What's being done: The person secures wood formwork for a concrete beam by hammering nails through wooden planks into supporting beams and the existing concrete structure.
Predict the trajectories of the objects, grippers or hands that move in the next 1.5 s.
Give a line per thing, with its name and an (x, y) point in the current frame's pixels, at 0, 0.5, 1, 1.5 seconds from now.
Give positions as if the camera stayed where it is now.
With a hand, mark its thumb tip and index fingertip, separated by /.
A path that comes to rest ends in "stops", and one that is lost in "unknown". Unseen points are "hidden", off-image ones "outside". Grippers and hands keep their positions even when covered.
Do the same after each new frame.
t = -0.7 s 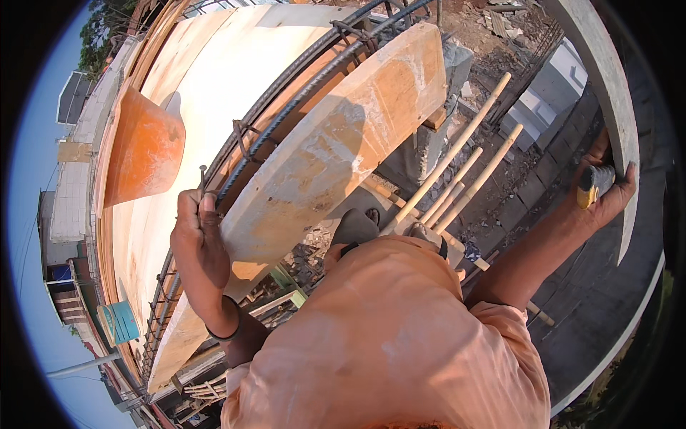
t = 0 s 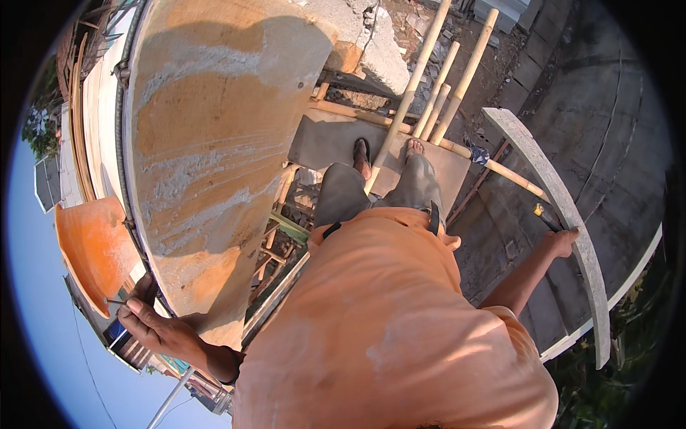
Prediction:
long grey wooden plank: (564, 209) (494, 155) (456, 120) (444, 117)
hammer with black and yellow handle: (548, 219) (470, 166) (431, 135) (434, 144)
metal nail: (117, 302) (204, 361) (318, 191) (350, 127)
left hand: (132, 301)/(142, 289) (222, 342)/(212, 316) (330, 193)/(330, 192) (353, 133)/(352, 134)
right hand: (577, 225)/(567, 230) (500, 155)/(498, 157) (451, 117)/(453, 118) (438, 122)/(438, 122)

